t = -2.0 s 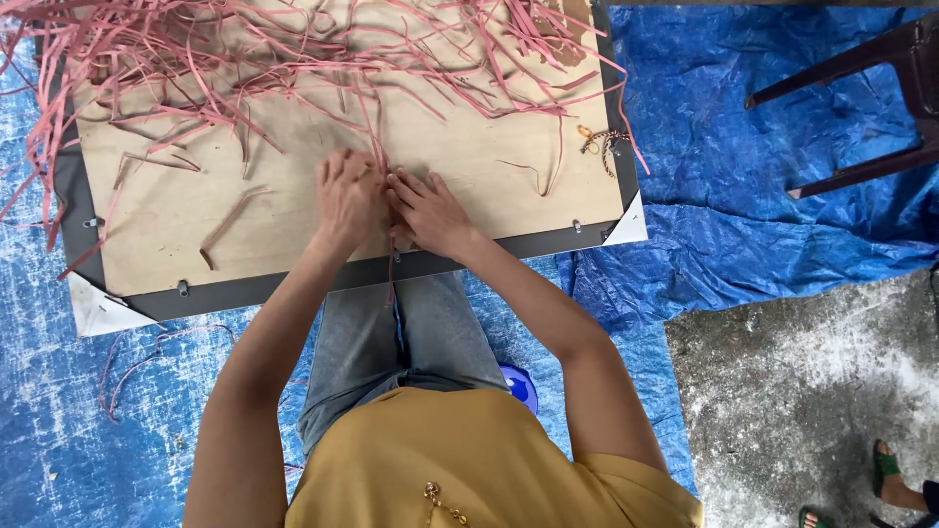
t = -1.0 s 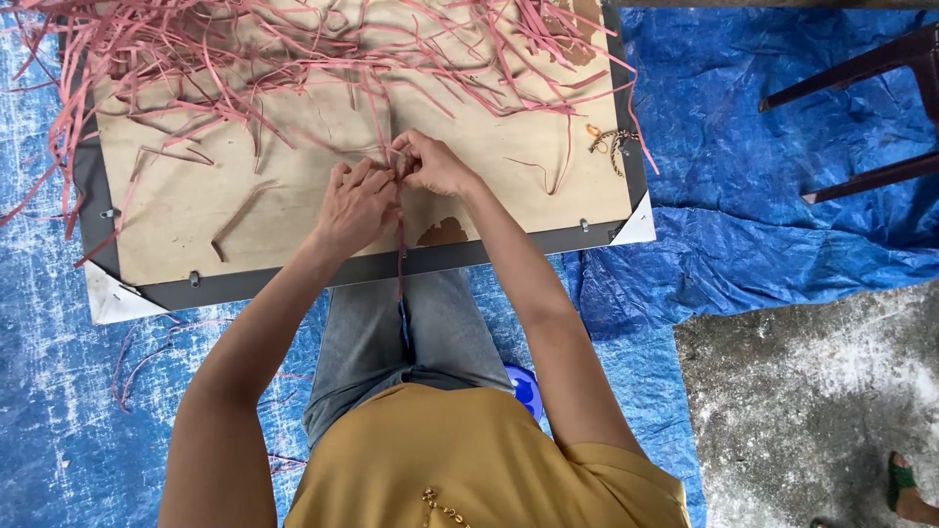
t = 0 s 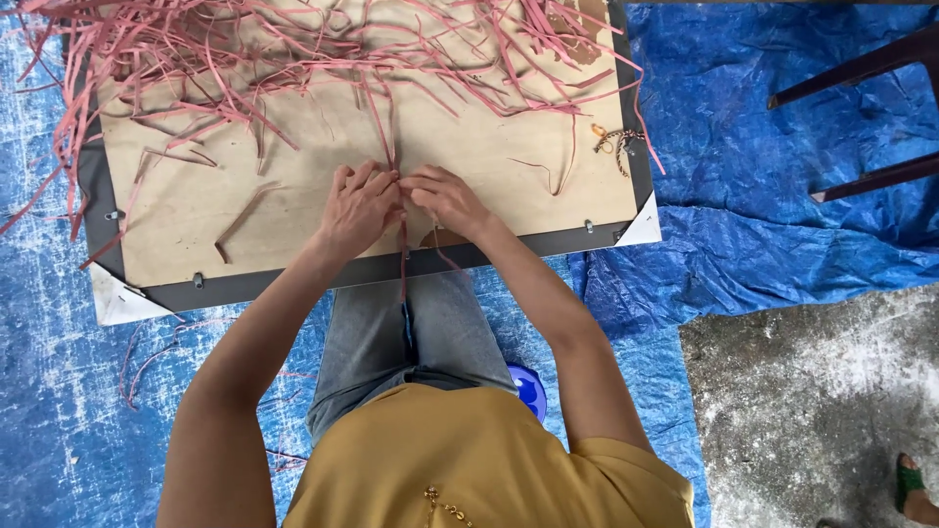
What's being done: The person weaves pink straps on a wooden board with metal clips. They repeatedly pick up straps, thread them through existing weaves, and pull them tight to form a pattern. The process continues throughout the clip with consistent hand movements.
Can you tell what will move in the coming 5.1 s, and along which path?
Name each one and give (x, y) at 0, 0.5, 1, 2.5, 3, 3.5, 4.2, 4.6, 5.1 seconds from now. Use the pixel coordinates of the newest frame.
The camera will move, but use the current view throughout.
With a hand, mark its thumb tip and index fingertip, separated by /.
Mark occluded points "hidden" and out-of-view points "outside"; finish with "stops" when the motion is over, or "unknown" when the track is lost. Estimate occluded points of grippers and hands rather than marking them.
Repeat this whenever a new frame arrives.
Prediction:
right hand: (411, 191)/(421, 199) (406, 185)/(414, 189) (410, 184)/(418, 188) (401, 177)/(411, 149) (402, 177)/(405, 144) (394, 153)/(396, 145) (397, 135)/(406, 127) (392, 110)/(404, 95) (396, 108)/(400, 107)

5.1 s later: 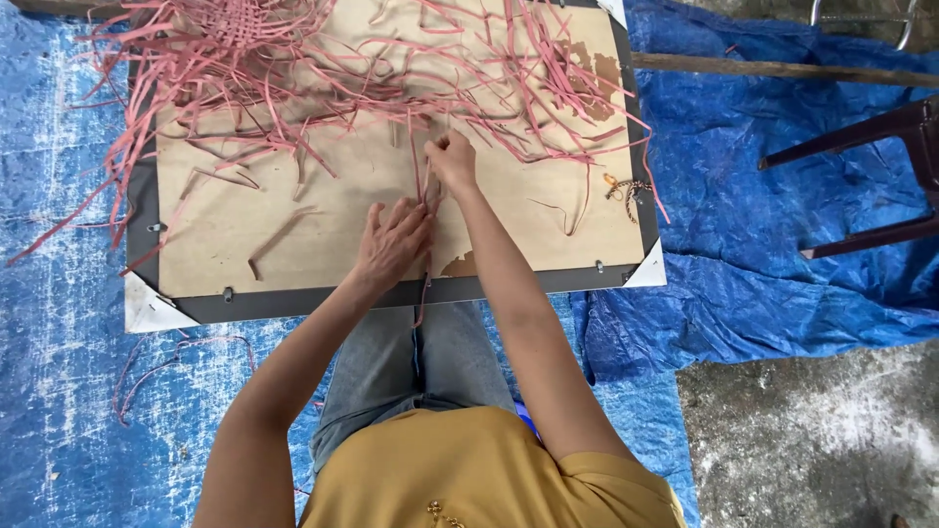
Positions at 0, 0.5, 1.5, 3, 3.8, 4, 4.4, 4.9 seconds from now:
pink strap: hidden (433, 108) (454, 197) (490, 205) (490, 216) stops
right hand: (432, 149)/(435, 148) (436, 119)/(437, 93) (438, 160)/(436, 157) (439, 203)/(434, 201) (441, 214)/(436, 219) (441, 216)/(436, 220) (442, 217)/(435, 203) (441, 213)/(432, 208)

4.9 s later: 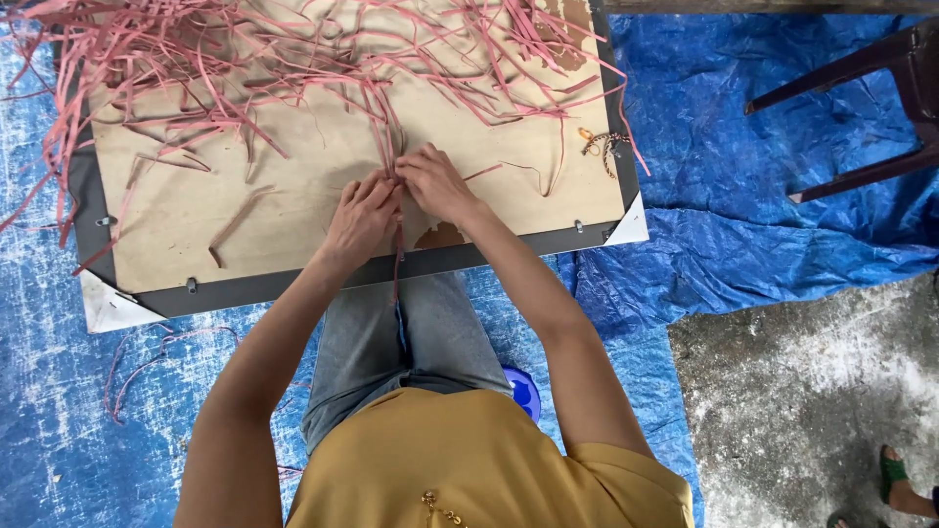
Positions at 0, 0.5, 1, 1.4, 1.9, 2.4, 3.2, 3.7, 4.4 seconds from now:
pink strap: (462, 179) (460, 179) (434, 181) (449, 180) (443, 180) (451, 182) stops
tangle of loose pink straps: (379, 63) (379, 63) (367, 22) (397, 61) (385, 1) (410, 12) (402, 6) (415, 9) (419, 8)
left hand: (403, 216)/(401, 190) (399, 219)/(396, 197) (399, 214)/(399, 187) (389, 197)/(397, 187) (392, 218)/(398, 188) stops
right hand: (404, 179)/(394, 174) (361, 122)/(364, 111) (392, 48)/(377, 33) (425, 75)/(405, 72) (384, 1)/(391, 9) (451, 42)/(428, 20) outside outside outside

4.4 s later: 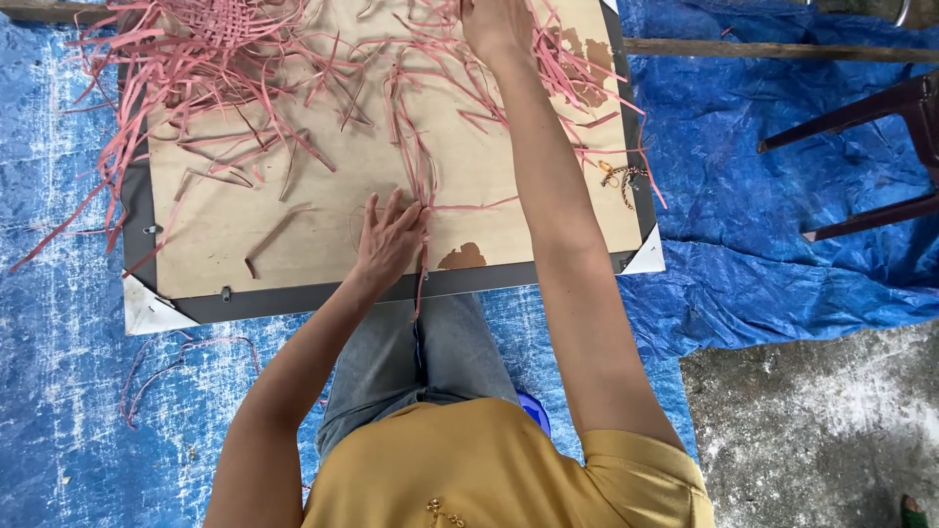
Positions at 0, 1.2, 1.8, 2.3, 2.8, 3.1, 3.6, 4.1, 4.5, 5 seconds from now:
pink strap: (475, 207) (477, 207) (466, 207) (471, 208) (470, 208) (473, 207) (468, 207) (468, 208) (497, 211) (495, 208)
pink strap: hidden hidden hidden hidden hidden hidden hidden (439, 170) (502, 224) (504, 221)
tangle of loose pink straps: (455, 47) (487, 68) (484, 71) (484, 71) (483, 66) (490, 70) (495, 84) stops
right hand: (464, 1)/(465, 20) (524, 25)/(511, 34) (402, 152)/(424, 114) (418, 128)/(413, 111) (469, 103)/(456, 80) (484, 118)/(480, 118) (431, 153)/(429, 140) (445, 155)/(430, 147) (433, 189)/(421, 183) (433, 194)/(421, 191)

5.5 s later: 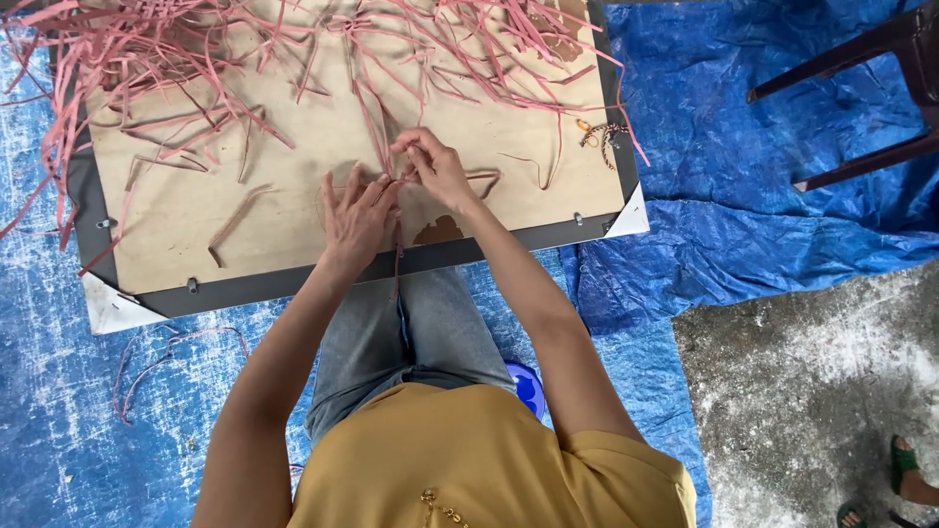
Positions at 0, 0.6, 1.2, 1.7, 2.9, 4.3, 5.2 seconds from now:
right hand: (409, 148)/(397, 136) (404, 145)/(410, 149) (399, 146)/(388, 137) (388, 160)/(386, 152) (403, 136)/(410, 120) (396, 134)/(386, 126) (390, 167)/(375, 171)

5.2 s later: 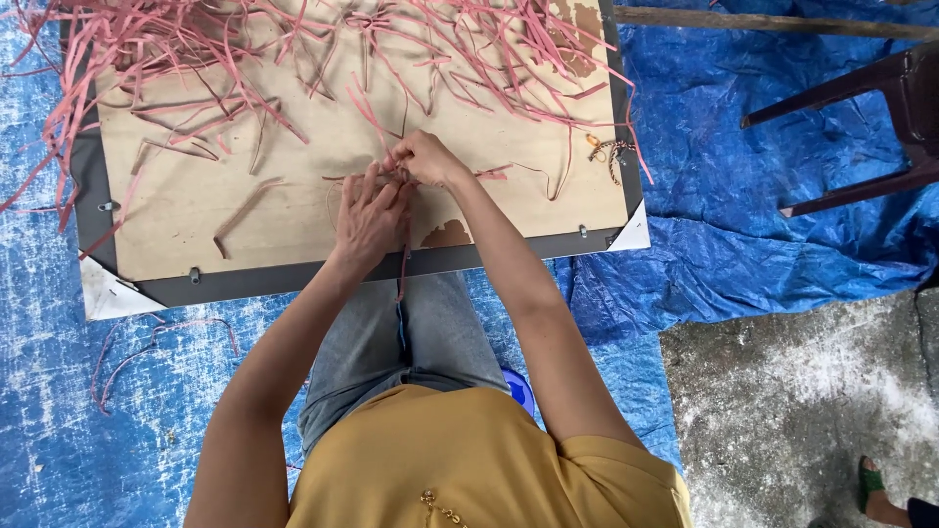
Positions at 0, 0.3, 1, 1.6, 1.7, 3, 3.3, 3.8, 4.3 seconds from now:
left hand: (410, 208)/(408, 184) (413, 209)/(410, 183) (410, 212)/(406, 192) (409, 213)/(405, 191) (409, 212)/(404, 191) (407, 211)/(391, 176) (406, 213)/(396, 182) (403, 195)/(397, 186) (406, 192)/(386, 180)
right hand: (401, 165)/(386, 168) (410, 153)/(396, 127) (416, 178)/(402, 176) (415, 190)/(398, 179) (415, 188)/(397, 180) (409, 186)/(402, 176) (407, 186)/(401, 176) (409, 185)/(403, 179) (411, 185)/(405, 183)

